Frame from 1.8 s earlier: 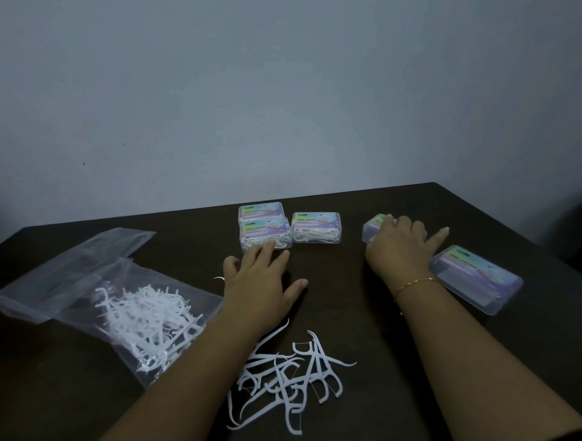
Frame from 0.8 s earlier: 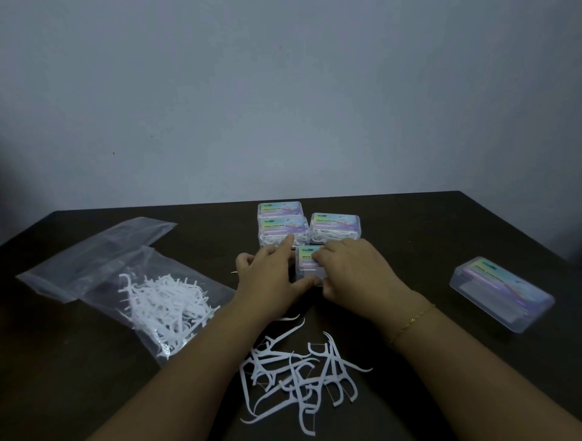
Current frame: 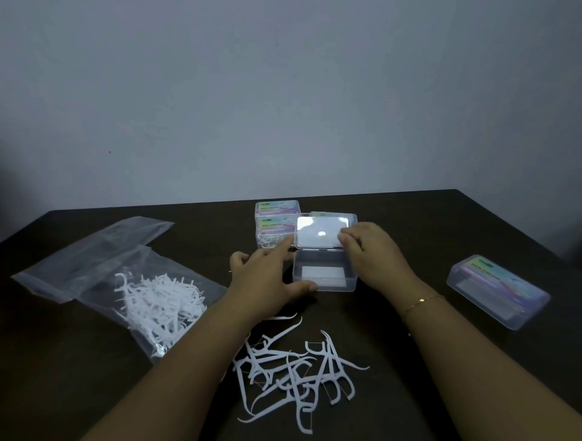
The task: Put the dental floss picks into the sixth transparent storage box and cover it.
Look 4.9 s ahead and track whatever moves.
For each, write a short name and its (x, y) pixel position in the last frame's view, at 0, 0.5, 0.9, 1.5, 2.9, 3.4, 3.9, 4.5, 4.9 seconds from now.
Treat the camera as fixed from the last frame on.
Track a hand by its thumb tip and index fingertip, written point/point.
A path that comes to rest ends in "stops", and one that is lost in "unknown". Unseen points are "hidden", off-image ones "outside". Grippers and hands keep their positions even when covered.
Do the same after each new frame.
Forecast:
small bunch of white floss picks: (300, 371) (300, 371) (300, 371) (293, 366) (305, 316) (307, 311) (308, 307) (309, 304) (307, 302)
left hand: (317, 275)/(294, 225) (255, 242)/(255, 219) (232, 301)/(237, 284) (267, 336)/(253, 305) (279, 315)/(282, 283) (269, 305)/(263, 312) (273, 306)/(273, 297) (276, 305)/(271, 294) (281, 311)/(274, 296)
right hand: (341, 234)/(338, 233) (351, 231)/(353, 224) (253, 294)/(241, 279) (304, 320)/(292, 295) (338, 321)/(332, 327) (351, 308)/(345, 301) (350, 309)/(345, 303) (345, 305)/(345, 298) (344, 307)/(343, 307)

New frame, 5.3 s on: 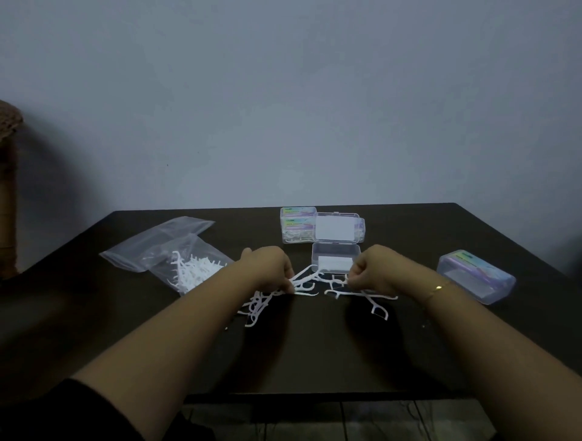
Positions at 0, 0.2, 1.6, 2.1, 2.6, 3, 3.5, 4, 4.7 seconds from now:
small bunch of white floss picks: (327, 282) (341, 259) (329, 246) stops
white floss pick: hidden hidden (369, 296) (342, 295) (350, 289) (369, 258) (337, 247) hidden hidden
white floss pick: hidden hidden hidden (314, 296) (316, 287) (314, 287) (313, 272) (320, 241) hidden
left hand: (296, 284)/(293, 280) (295, 276)/(289, 277) (325, 239)/(322, 237) (307, 291)/(306, 281) (308, 289)/(300, 282) (311, 288)/(299, 281) (306, 273)/(301, 275) (313, 236)/(306, 242) (314, 238)/(313, 243)
right hand: (350, 282)/(354, 288) (342, 258)/(345, 264) (365, 247)/(361, 250) (356, 294)/(356, 295) (361, 298)/(365, 298) (360, 244)/(360, 247) (345, 245)/(340, 241) (347, 245)/(347, 236) (344, 242)/(342, 238)

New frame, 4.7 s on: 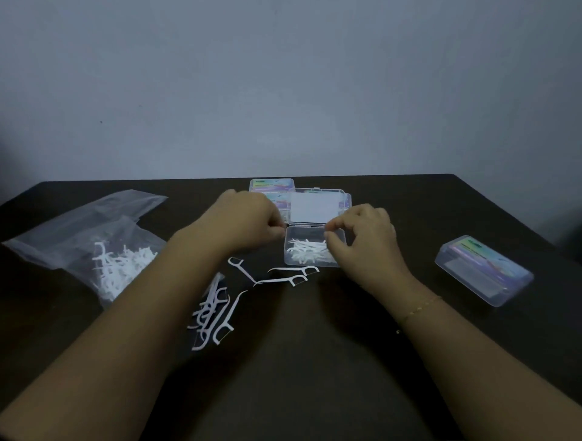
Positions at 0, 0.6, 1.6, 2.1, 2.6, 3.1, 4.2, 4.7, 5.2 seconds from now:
clear hinged storage box: (316, 235) (316, 235) (316, 235) (300, 242) stops
white floss pick: (294, 270) (281, 278) (313, 229) hidden hidden hidden hidden hidden hidden
white floss pick: (244, 271) (250, 277) (273, 281) (291, 240) (290, 247) hidden hidden hidden hidden
white floss pick: hidden hidden hidden hidden hidden hidden (224, 322) (254, 303) (269, 303)
left hand: (287, 222)/(286, 227) (245, 266)/(244, 256) (262, 276)/(253, 277) (284, 229)/(283, 229) (282, 242)/(282, 255) (284, 248)/(298, 221) (232, 263)/(235, 262) (248, 270)/(245, 273) (266, 302)/(256, 292)
right hand: (324, 227)/(322, 221) (281, 276)/(283, 265) (312, 230)/(314, 229) (301, 249)/(308, 230) (298, 248)/(303, 233) (293, 268)/(292, 231) (236, 314)/(225, 302) (259, 296)/(260, 291) (278, 296)/(285, 296)

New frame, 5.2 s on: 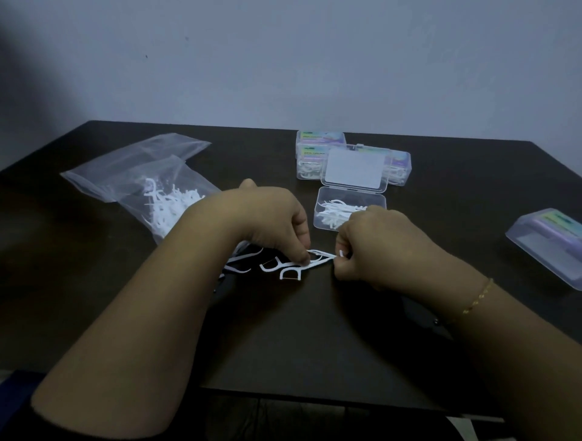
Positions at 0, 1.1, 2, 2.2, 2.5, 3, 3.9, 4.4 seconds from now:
clear plastic zip bag: (173, 200) (173, 200) (173, 200) (173, 200) (173, 200) (173, 200) (179, 227) (196, 231)
large bunch of white floss picks: (173, 209) (173, 209) (173, 209) (173, 209) (173, 209) (173, 209) (199, 247) (203, 245)
white floss pick: (318, 257) (361, 188) (366, 192) (367, 204) (360, 200) hidden hidden hidden
left hand: (315, 256)/(304, 245) (303, 254)/(297, 252) (351, 196)/(356, 183) (354, 208)/(351, 195) (352, 213)/(348, 191) (346, 211)/(347, 184) (224, 229)/(237, 188) (180, 295)/(226, 183)
right hand: (328, 251)/(337, 252) (375, 196)/(380, 209) (381, 188)/(377, 185) (384, 195)/(379, 197) (376, 190)/(372, 196) (377, 184)/(372, 179) (214, 271)/(243, 232) (268, 236)/(255, 222)

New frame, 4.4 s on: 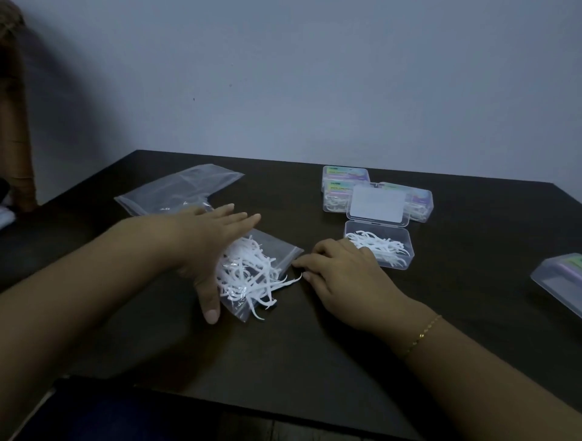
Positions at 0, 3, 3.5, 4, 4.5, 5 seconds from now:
clear plastic zip bag: (246, 261) hidden (266, 213) (258, 213) (254, 213) (235, 214)
large bunch of white floss picks: (247, 273) (285, 236) (295, 250) (303, 255) (321, 258) (324, 264)
right hand: (300, 266)/(287, 252) (295, 247)/(293, 235) (288, 258)/(291, 230) (284, 260)/(289, 229) (295, 248)/(292, 231) (267, 280)/(282, 234)

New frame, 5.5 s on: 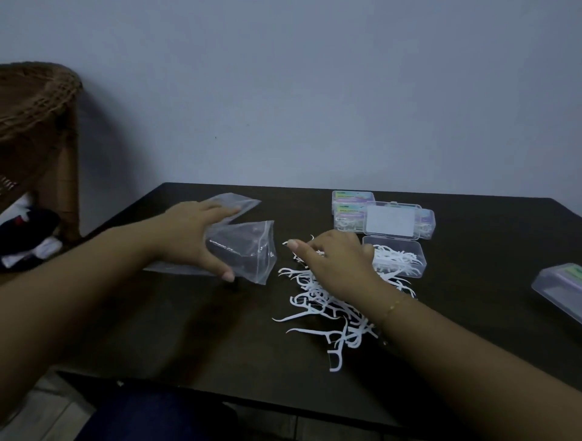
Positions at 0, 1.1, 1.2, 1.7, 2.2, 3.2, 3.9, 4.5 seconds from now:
clear plastic zip bag: (229, 249) (205, 243) (205, 240) (176, 205) (189, 209) (202, 217) stops
large bunch of white floss picks: (335, 291) (335, 291) (335, 291) (335, 291) (335, 291) (335, 291) (335, 291) (363, 288)
left hand: (238, 278)/(243, 208) (145, 205)/(154, 224) (145, 206)/(152, 223) (102, 191)/(119, 209) (130, 198)/(142, 209) (214, 227)/(193, 207) (273, 229)/(252, 205) (362, 344)/(350, 256)
right hand: (290, 237)/(298, 253) (273, 201)/(271, 221) (272, 194)/(270, 213) (220, 208)/(226, 219) (242, 190)/(236, 196) (210, 216)/(219, 202) (279, 225)/(281, 225) (398, 303)/(389, 260)

